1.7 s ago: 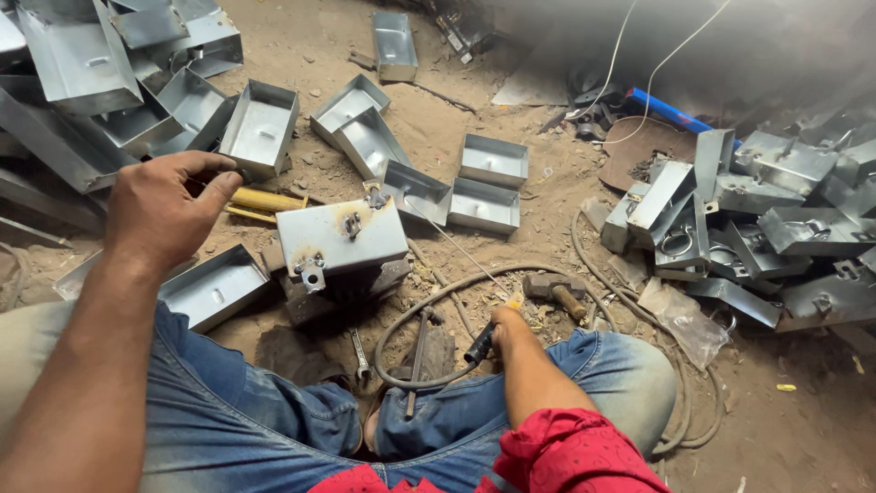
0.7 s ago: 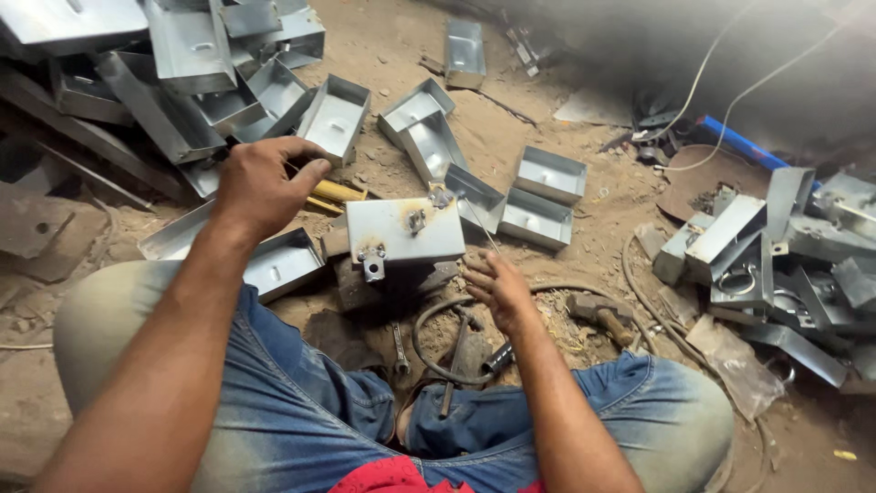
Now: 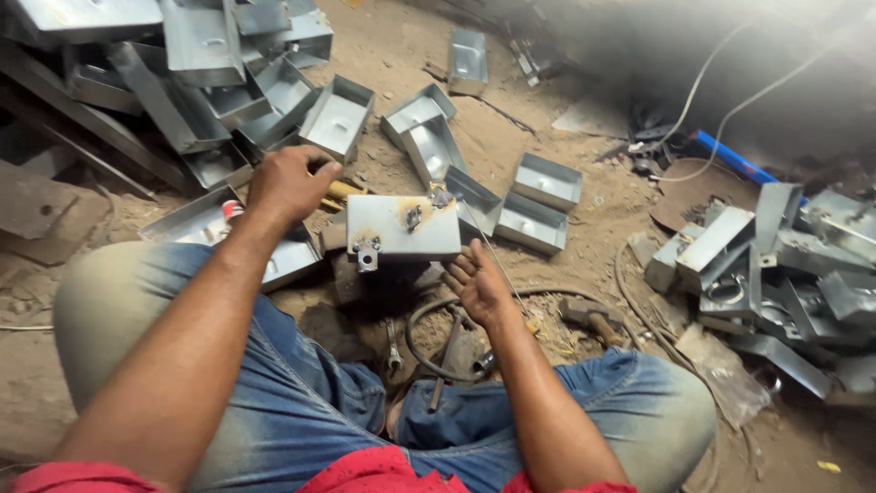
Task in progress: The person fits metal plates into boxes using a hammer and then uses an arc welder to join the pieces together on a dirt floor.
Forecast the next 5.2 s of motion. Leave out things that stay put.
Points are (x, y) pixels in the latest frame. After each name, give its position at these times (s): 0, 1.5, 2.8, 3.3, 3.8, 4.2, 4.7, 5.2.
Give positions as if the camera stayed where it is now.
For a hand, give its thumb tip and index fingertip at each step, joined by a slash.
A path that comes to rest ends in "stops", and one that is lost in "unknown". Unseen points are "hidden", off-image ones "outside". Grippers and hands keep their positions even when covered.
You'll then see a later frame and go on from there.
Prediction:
galvanized metal box with welded tabs: (402, 227) (406, 228) (406, 205) (429, 232) (425, 241) (398, 246) (388, 261) (408, 256)
left hand: (338, 168)/(329, 162) (345, 176)/(355, 200) (325, 133)/(370, 171) (280, 106)/(386, 130) (316, 119)/(387, 137) (383, 211)/(375, 186) (366, 227)/(365, 198) (420, 223)/(425, 219)
right hand: (478, 241)/(456, 248) (468, 244)/(459, 243) (464, 244)/(484, 208) (509, 296)/(518, 266) (501, 305)/(502, 278) (464, 284)/(431, 271) (450, 300)/(421, 288) (450, 293)/(427, 270)

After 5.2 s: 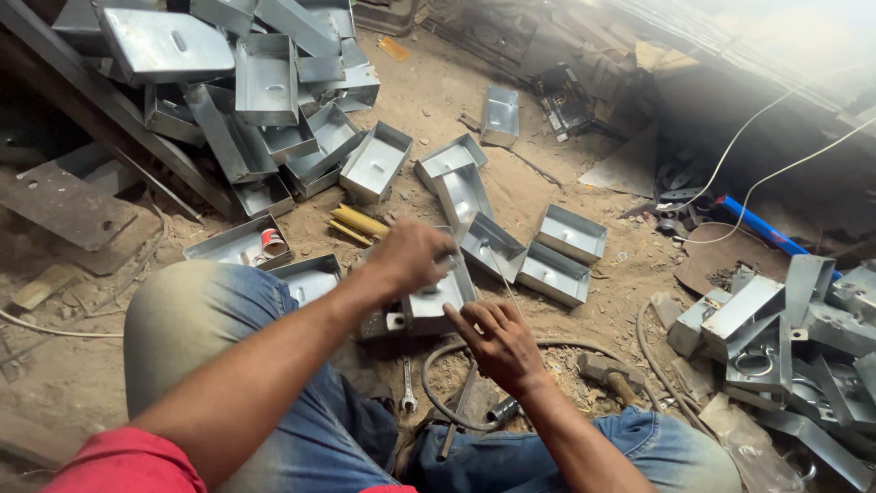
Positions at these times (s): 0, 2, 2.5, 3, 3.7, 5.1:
galvanized metal box with welded tabs: (438, 290) (790, 393) outside outside outside hidden
left hand: (447, 259)/(451, 256) (372, 239)/(375, 200) unknown
right hand: (470, 330)/(450, 305) (772, 451)/(784, 408) outside (726, 456)/(744, 436) (506, 355)/(510, 322) (474, 358)/(475, 340)

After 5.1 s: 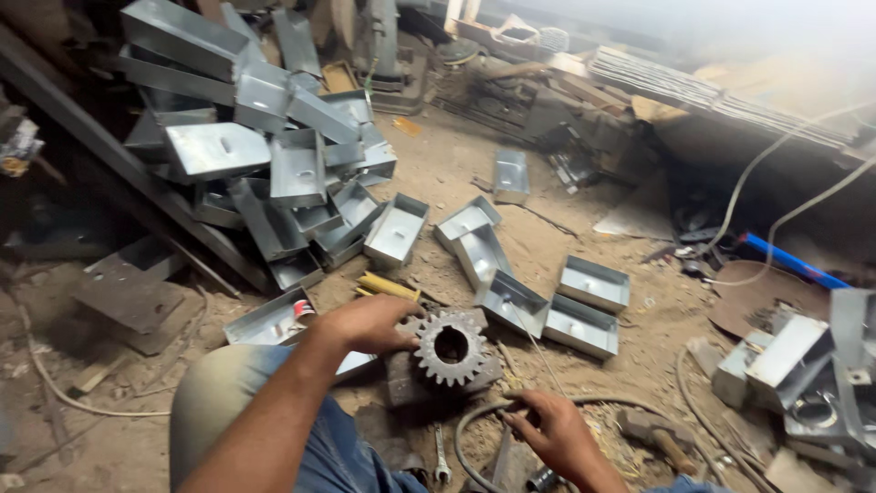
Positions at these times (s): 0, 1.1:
left hand: (417, 347)/(422, 318) (453, 408)/(464, 377)
right hand: (508, 419)/(508, 399) (515, 406)/(523, 412)

